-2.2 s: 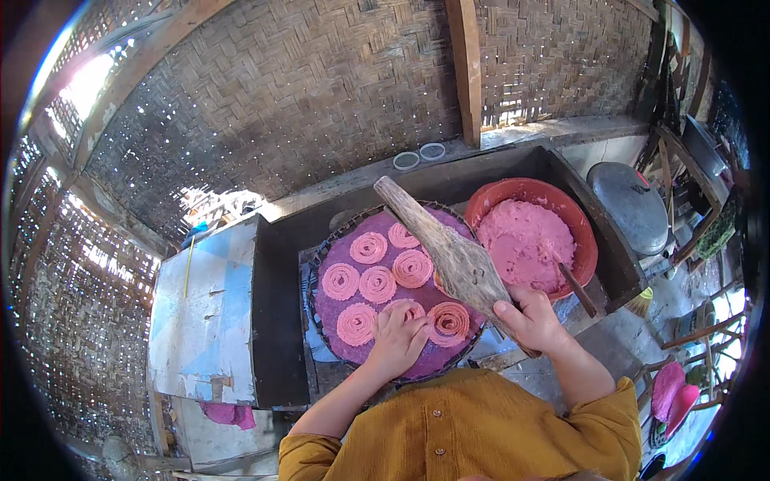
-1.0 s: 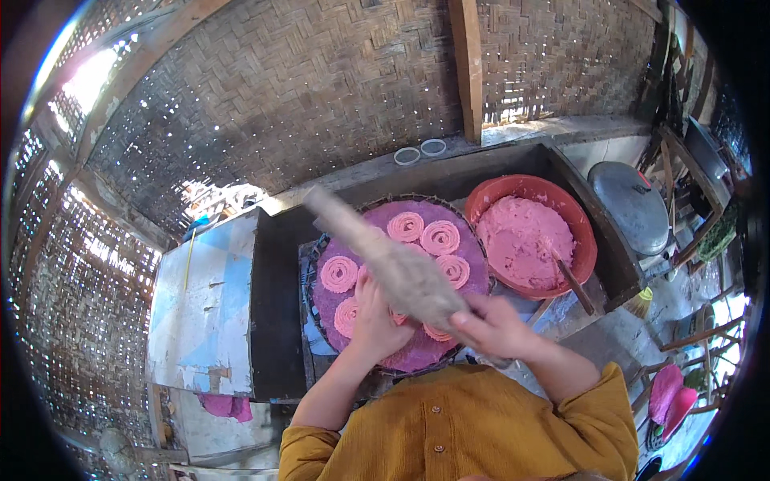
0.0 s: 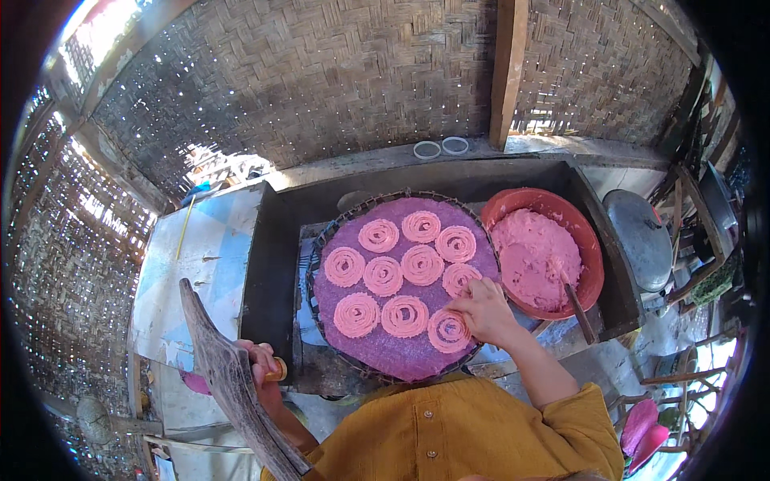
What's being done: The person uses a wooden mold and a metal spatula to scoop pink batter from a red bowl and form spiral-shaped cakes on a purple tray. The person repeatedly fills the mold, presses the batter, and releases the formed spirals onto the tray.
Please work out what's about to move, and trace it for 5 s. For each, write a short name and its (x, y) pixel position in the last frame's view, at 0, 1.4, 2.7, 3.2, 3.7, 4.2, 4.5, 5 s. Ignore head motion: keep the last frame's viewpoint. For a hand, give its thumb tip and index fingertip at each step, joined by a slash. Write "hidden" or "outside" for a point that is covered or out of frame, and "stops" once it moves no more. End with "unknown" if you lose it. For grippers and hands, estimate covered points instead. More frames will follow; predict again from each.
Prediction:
wooden press handle with white plunger: (229, 375) (230, 376) (618, 295) (560, 264) (482, 274) (381, 356) (381, 353) (309, 332)
wooden mold with cup and brass nozzle: (267, 370) (270, 369) (315, 300) (388, 319) (355, 308) (278, 338) (277, 336) (204, 331)
metal spatula: (576, 309) (576, 309) (576, 309) (576, 309) (576, 309) (576, 309) (576, 309) (569, 278)
left hand: (245, 370)/(248, 346) (259, 373)/(253, 346) (340, 299)/(334, 287) (399, 328)/(399, 291) (394, 306)/(392, 261) (312, 328)/(316, 289) (298, 335)/(306, 300) (212, 341)/(217, 309)
right hand: (460, 314)/(451, 309) (468, 332)/(460, 330) (667, 260)/(688, 219) (626, 277)/(638, 253) (556, 295)/(557, 274) (456, 376)/(461, 363) (429, 403)/(427, 392) (555, 277)/(566, 259)

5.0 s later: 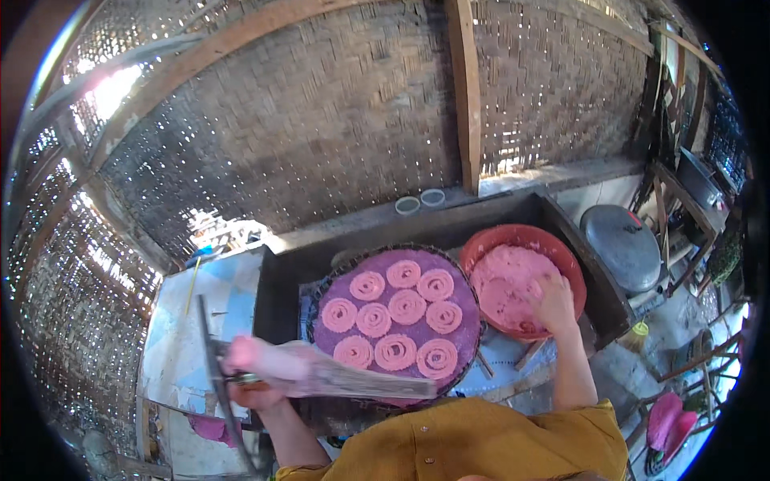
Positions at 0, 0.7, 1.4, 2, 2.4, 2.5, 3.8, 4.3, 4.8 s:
wooden press handle with white plunger: (310, 372) (219, 409) (215, 436) (414, 338) (494, 302) (504, 301) (504, 300) (506, 307) (500, 299)
wooden mold with cup and brass nozzle: (219, 373) (182, 382) (159, 408) (309, 326) (508, 271) (520, 271) (523, 268) (504, 258) (519, 263)
metal spatula: (547, 296) (558, 301) (513, 287) (526, 308) (587, 262) (596, 259) (568, 237) (581, 232) (577, 225)
left hand: (226, 381)/(230, 355) (189, 411)/(186, 368) (176, 449)/(163, 393) (359, 324)/(346, 296) (520, 283)/(512, 258) (533, 282)/(524, 253) (521, 270)/(517, 255) (516, 252)/(512, 243) (521, 267)/(514, 247)
right hand: (531, 298)/(539, 279) (573, 306)/(571, 302) (520, 292)/(520, 287) (535, 312)/(536, 309) (602, 272)/(592, 274) (610, 266)/(596, 271) (582, 240)/(583, 235) (609, 230)/(611, 213) (595, 229)/(599, 218)

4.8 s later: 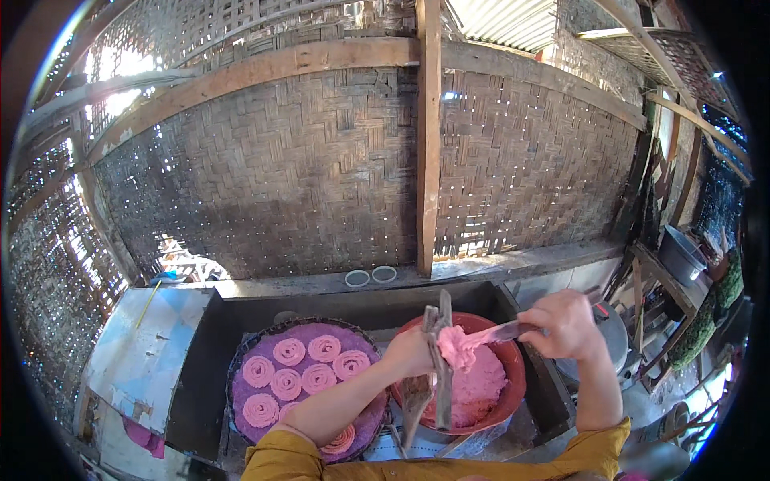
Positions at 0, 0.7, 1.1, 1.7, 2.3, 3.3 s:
wooden press handle with white plunger: (417, 391) (421, 403) (416, 393) (418, 394) (442, 393) (419, 376)
wooden mold with cup and brass nozzle: (445, 358) (424, 351) (438, 359) (444, 359) (456, 354) (435, 337)
metal spatula: (510, 329) (491, 333) (503, 344) (513, 339) (477, 330) (466, 352)
left hand: (445, 363)/(444, 342) (438, 350)/(440, 339) (443, 362)/(439, 345) (443, 362)/(443, 341) (447, 343)/(449, 331) (427, 337)/(419, 322)
right hand: (527, 337)/(532, 326) (508, 345)/(516, 328) (530, 347)/(532, 341) (479, 357)/(482, 352) (491, 353)/(493, 345) (472, 360)/(482, 356)

